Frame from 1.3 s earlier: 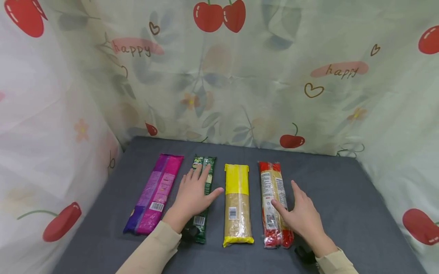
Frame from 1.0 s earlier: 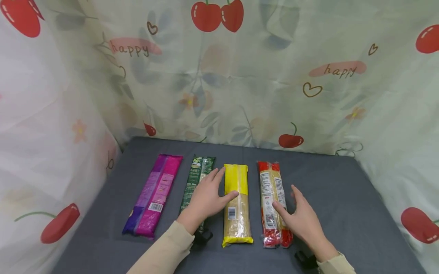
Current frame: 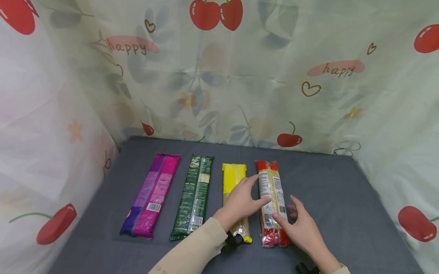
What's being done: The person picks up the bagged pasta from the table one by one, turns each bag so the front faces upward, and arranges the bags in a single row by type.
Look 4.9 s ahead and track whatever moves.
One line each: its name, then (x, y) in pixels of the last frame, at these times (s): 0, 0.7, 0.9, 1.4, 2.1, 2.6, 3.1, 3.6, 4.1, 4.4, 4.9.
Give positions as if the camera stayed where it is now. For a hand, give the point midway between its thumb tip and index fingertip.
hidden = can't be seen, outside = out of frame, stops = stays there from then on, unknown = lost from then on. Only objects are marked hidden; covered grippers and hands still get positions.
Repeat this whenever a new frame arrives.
red pasta bag: (272, 201) (272, 201) (272, 201) (272, 201) (272, 201) (272, 199) (271, 195) (267, 183) (263, 181) (260, 184) (263, 192)
left hand: (262, 184) (266, 186) (267, 189) (268, 193) (266, 191) (266, 188) (265, 182) (260, 171) (256, 171) (253, 173) (255, 178)
right hand: (280, 201) (278, 206) (277, 209) (276, 213) (274, 208) (275, 203) (276, 199) (274, 196) (266, 200) (260, 205) (273, 195)

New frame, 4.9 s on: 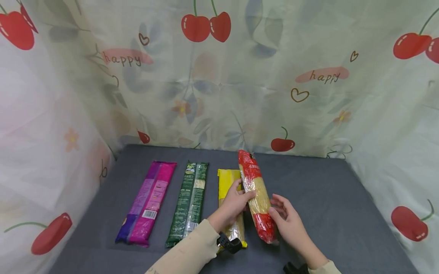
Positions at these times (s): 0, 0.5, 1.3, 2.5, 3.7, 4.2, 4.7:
red pasta bag: (257, 196) (259, 199) (268, 195) (294, 188) stops
left hand: (249, 182) (253, 186) (260, 186) (288, 214) (234, 185) (223, 182) (226, 180)
right hand: (267, 198) (265, 200) (273, 192) (298, 183) (265, 181) (248, 194) (239, 211)

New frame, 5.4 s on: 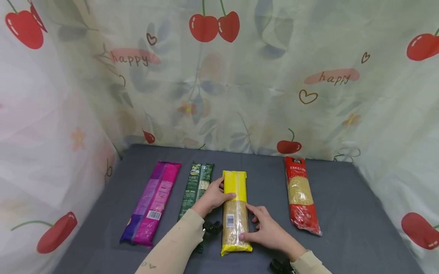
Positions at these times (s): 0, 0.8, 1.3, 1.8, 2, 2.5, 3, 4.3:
yellow pasta bag: (235, 211) (236, 209) (237, 209) (235, 207) (235, 203) (239, 202) (242, 199) (239, 184)
left hand: (230, 183) (236, 187) (236, 191) (234, 186) (234, 181) (236, 178) (236, 180) (232, 170)
right hand: (241, 215) (240, 214) (241, 214) (242, 209) (243, 205) (242, 205) (247, 201) (244, 195)

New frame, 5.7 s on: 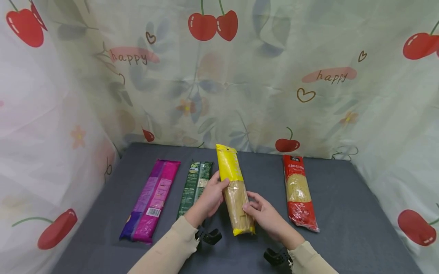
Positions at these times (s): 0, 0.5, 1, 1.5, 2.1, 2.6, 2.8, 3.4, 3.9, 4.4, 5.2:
yellow pasta bag: (235, 190) (240, 191) (245, 187) (258, 184) (265, 185) stops
left hand: (229, 171) (232, 173) (237, 180) (250, 195) (258, 200) (258, 201) (258, 200) (258, 199) (257, 199) (238, 186) (203, 170)
right hand: (242, 197) (244, 198) (249, 193) (262, 189) (269, 188) (268, 191) (268, 192) (268, 190) (269, 189) (260, 181) (226, 194)

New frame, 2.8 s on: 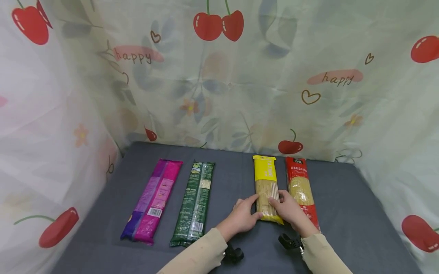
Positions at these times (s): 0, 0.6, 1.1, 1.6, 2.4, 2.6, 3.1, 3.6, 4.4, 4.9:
left hand: (260, 202) (260, 201) (259, 201) (241, 188) (205, 171) (204, 167) (206, 165) (202, 168) (200, 161) (199, 153)
right hand: (270, 194) (270, 192) (272, 191) (263, 183) (229, 195) (217, 203) (204, 221) (202, 223) (203, 225) (206, 215)

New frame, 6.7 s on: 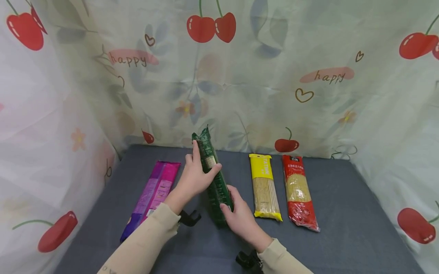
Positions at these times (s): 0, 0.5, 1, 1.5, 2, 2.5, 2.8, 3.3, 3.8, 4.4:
green pasta bag: (213, 177) (211, 171) (209, 172) (210, 174) (210, 174) (211, 179) (212, 182) (214, 185) (216, 186) (223, 181)
left hand: (208, 151) (203, 153) (205, 161) (205, 163) (204, 162) (205, 160) (206, 161) (207, 162) (209, 165) (218, 175)
right hand: (221, 193) (223, 191) (222, 192) (221, 197) (222, 198) (226, 194) (226, 196) (223, 200) (225, 199) (230, 193)

